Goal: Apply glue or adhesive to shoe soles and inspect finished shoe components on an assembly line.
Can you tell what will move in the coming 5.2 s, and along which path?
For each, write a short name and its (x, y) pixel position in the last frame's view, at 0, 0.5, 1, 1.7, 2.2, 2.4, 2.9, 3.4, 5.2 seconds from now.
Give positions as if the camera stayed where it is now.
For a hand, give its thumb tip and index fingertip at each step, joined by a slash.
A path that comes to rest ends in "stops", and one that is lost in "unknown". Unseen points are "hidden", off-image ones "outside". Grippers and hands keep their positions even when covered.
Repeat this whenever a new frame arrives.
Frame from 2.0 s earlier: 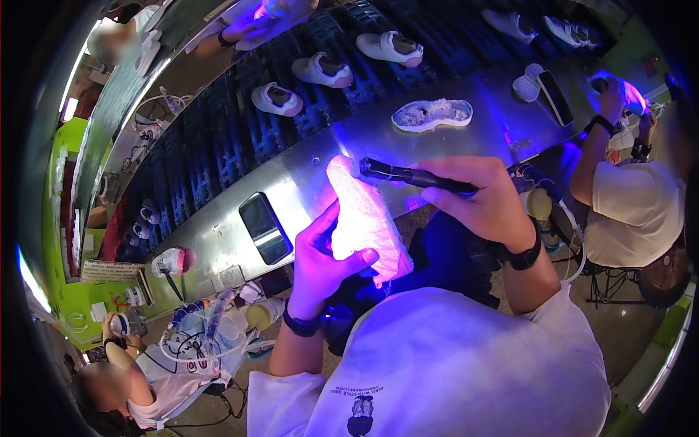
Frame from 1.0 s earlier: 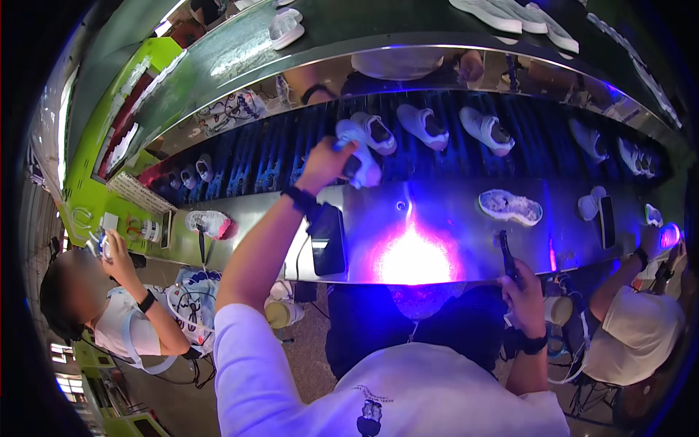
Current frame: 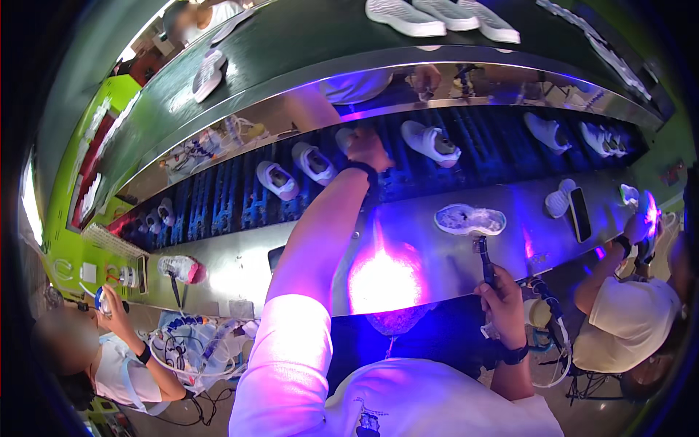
black glue brush with hose: (486, 263) (484, 236) (485, 248) (485, 248) (485, 248) (485, 248) (485, 248) (485, 248) (471, 289)
white sneaker with pink heel: (355, 142) (385, 259) (382, 263) (382, 263) (382, 263) (382, 263) (382, 263) (382, 263) (388, 304)
left hand: (391, 162)/(365, 130) (389, 302)/(397, 260) (429, 346)/(434, 334) (425, 356)/(427, 347) (393, 348)/(398, 341) (405, 350)/(408, 344) (421, 351)/(419, 346) outside (387, 312)/(371, 277)
right hand: (482, 286)/(485, 263) (480, 255)/(486, 236) (448, 347)/(452, 332) (447, 344)/(447, 343) (442, 335)/(445, 328) (427, 358)/(429, 349) (433, 355)/(434, 353) (482, 304)/(484, 300) (474, 306)/(472, 283)

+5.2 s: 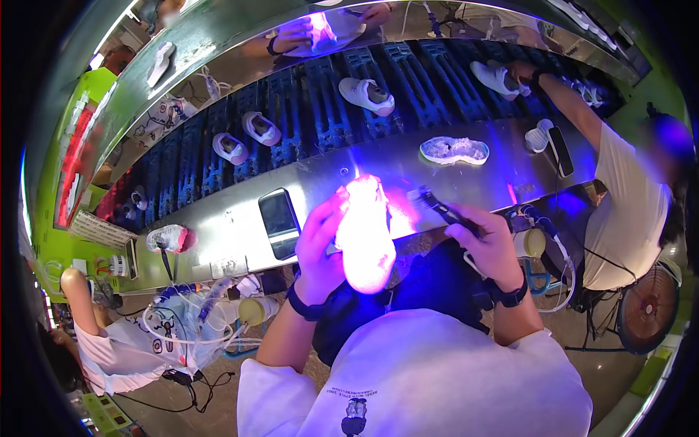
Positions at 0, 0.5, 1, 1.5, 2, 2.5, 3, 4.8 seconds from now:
black glue brush with hose: (446, 212) (440, 201) (449, 221) (457, 236) (463, 239) (467, 228) (462, 218) (463, 226)
white sneaker with pink heel: (366, 233) (395, 244) (399, 235) (398, 239) (399, 227) (403, 221) (402, 232) (400, 223)
left hand: (365, 238)/(346, 202) (383, 255)/(399, 244) (387, 242)/(403, 228) (375, 238)/(396, 219) (374, 237)/(395, 202) (375, 240)/(386, 196) (410, 267)/(394, 214) (405, 229)/(398, 217)
right hand: (452, 229)/(446, 206) (448, 221)/(443, 198) (453, 239)/(450, 220) (463, 251)/(455, 231) (467, 257)/(457, 241) (474, 244)/(470, 222) (469, 233)/(461, 213) (473, 240)/(462, 223)

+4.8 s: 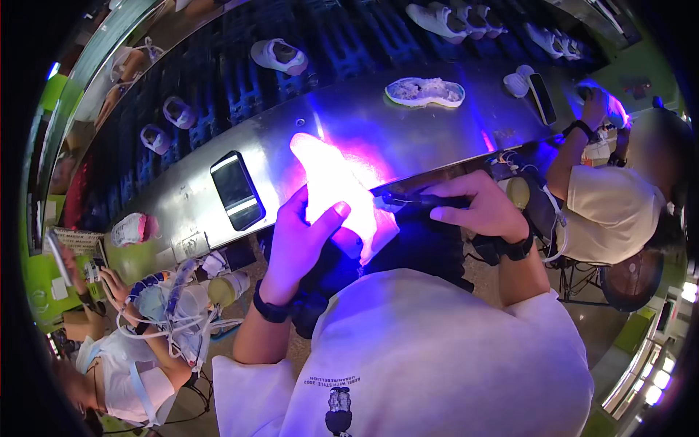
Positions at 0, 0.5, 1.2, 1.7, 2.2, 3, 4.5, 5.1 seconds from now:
black glue brush with hose: (421, 200) (436, 189) (411, 181) (394, 178) (404, 176) (406, 151) (414, 178) (475, 181)
white sneaker with pink heel: (342, 197) (340, 179) (333, 202) (336, 206) (340, 202) (348, 192) (346, 178) (376, 166)
left hand: (346, 208)/(339, 188) (327, 175)/(334, 172) (297, 194)/(326, 196) (314, 208)/(354, 210) (313, 190)/(352, 187) (354, 231)/(320, 169) (328, 189)/(328, 157) (354, 181)/(378, 155)
right hand: (435, 215)/(422, 191) (443, 206)/(437, 183) (426, 200)/(416, 171) (407, 193)/(397, 165) (407, 189)/(402, 167) (416, 170)/(406, 136) (423, 194)/(414, 160) (478, 201)/(474, 164)

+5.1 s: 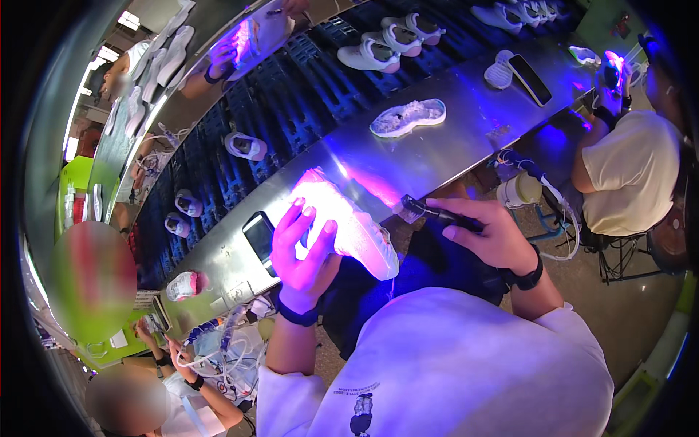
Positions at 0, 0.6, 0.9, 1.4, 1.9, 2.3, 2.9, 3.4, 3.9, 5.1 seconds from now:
black glue brush with hose: (440, 214) (440, 214) (463, 171) (451, 160) (452, 144) (435, 131) (438, 126) (449, 126) (449, 145) (442, 174)
white sneaker with pink heel: (344, 224) (355, 224) (294, 159) (212, 182) (202, 183) stops
white sneaker with pink heel: (246, 145) (246, 145) (246, 145) (246, 145) (245, 145) (231, 149) stops
white sneaker with pink heel: (368, 57) (368, 57) (368, 57) (368, 57) (368, 57) (368, 57) (377, 55) (367, 75) (364, 167) (410, 226)
left hand: (332, 239)/(333, 220) (348, 239)/(356, 222) (294, 169)/(282, 156) (211, 168)/(206, 180) (238, 148)/(227, 141) (352, 143)/(344, 120) (384, 72)/(362, 36) (361, 101)/(335, 69) (369, 188)/(339, 142) (397, 236)/(412, 227)
right hand: (449, 232)/(433, 199) (456, 228)/(437, 197) (465, 195)/(456, 175) (454, 183)/(450, 163) (450, 167)/(449, 147) (435, 149)/(430, 135) (441, 149)/(440, 126) (449, 148)/(446, 123) (452, 164)/(447, 139) (456, 188)/(440, 159)

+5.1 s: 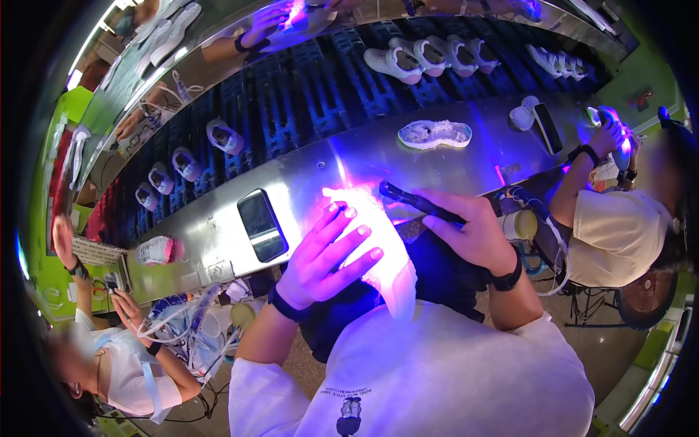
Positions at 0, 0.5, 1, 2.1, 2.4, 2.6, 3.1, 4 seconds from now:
black glue brush with hose: (419, 203) (443, 240) (440, 243) (438, 243) (429, 236) (422, 232) (413, 216) (419, 215)
white sneaker with pink heel: (377, 247) (380, 233) (373, 243) (365, 224) (358, 233) (351, 243) (357, 246) (372, 236)
left hand: (361, 258)/(378, 250) (364, 243)/(382, 231) (358, 253)/(375, 239) (338, 241)/(347, 203) (342, 254)/(339, 213) (345, 269)/(337, 223) (366, 281)/(346, 225) (376, 248)/(372, 233)
right hand: (430, 220)/(419, 188) (446, 256)/(435, 228) (447, 259)/(433, 232) (435, 259)/(428, 233) (441, 252)/(429, 225) (439, 248)/(422, 222) (421, 230)/(411, 200) (423, 231)/(414, 208)

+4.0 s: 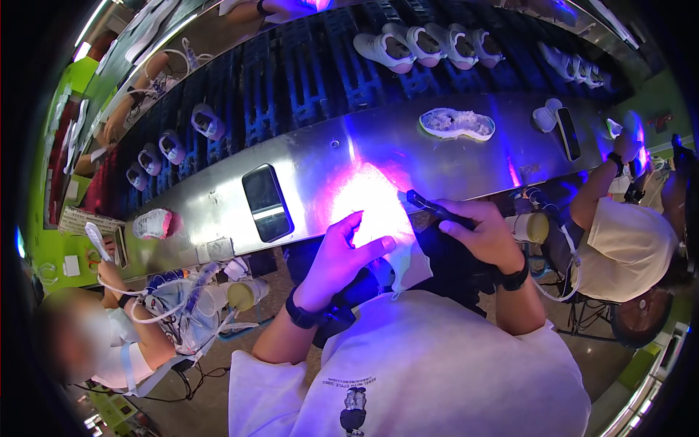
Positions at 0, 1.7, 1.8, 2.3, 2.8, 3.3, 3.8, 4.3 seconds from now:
black glue brush with hose: (439, 211) (435, 192) (430, 194) (429, 214) (418, 205) (469, 216) (459, 220) (480, 188)
white sneaker with pink heel: (388, 232) (375, 213) (370, 218) (361, 226) (351, 174) (370, 202) (379, 209) (340, 97)
left hand: (391, 245)/(386, 227) (339, 205)/(363, 214) (340, 216)/(357, 225) (345, 224)/(388, 240) (359, 202)/(339, 160) (350, 212)/(365, 199) (373, 235)/(393, 233) (330, 124)/(323, 87)
right hand: (443, 229)/(435, 202) (459, 207)/(443, 178) (449, 206)/(433, 179) (428, 223)/(417, 198) (423, 219)/(419, 193) (479, 235)/(473, 200) (477, 239)/(471, 204) (476, 207)/(474, 185)

